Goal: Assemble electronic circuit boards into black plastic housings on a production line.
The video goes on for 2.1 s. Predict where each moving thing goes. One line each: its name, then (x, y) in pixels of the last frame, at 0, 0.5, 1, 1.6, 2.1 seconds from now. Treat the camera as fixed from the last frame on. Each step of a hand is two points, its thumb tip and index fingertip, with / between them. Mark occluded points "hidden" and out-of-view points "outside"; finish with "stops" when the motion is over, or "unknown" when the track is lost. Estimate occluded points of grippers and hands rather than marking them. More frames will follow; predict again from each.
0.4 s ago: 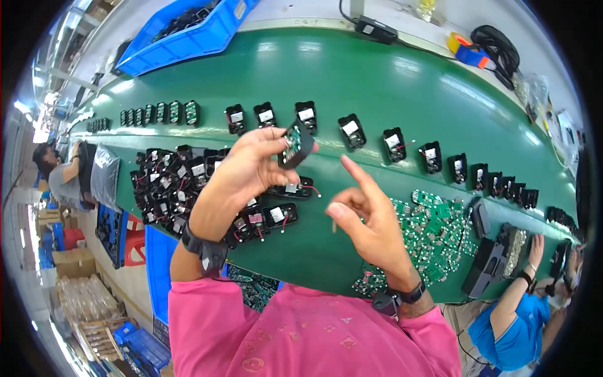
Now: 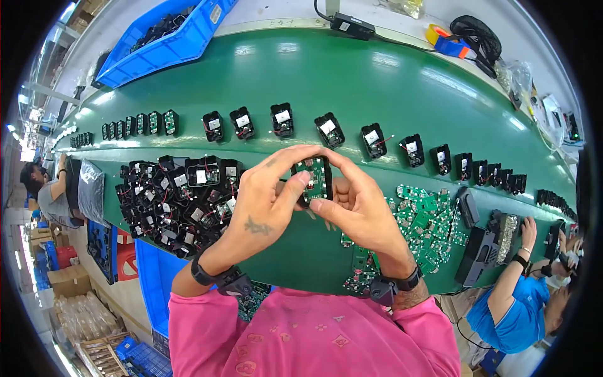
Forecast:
black housing with green circuit board: (313, 180) (316, 192) (188, 119) stops
black housing with white-labeled battery: (213, 126) (213, 126) (213, 126) (200, 129) (331, 221)
small green circuit board: (347, 239) (347, 239) (347, 239) (340, 236) (350, 308)
left hand: (304, 174)/(315, 149) (307, 185)/(317, 157) (183, 117)/(184, 108) (215, 138)/(216, 106) (316, 222)/(324, 178)
right hand: (315, 208)/(321, 150) (323, 214)/(323, 162) (358, 233)/(366, 207) (351, 230)/(358, 208) (335, 266)/(334, 212)

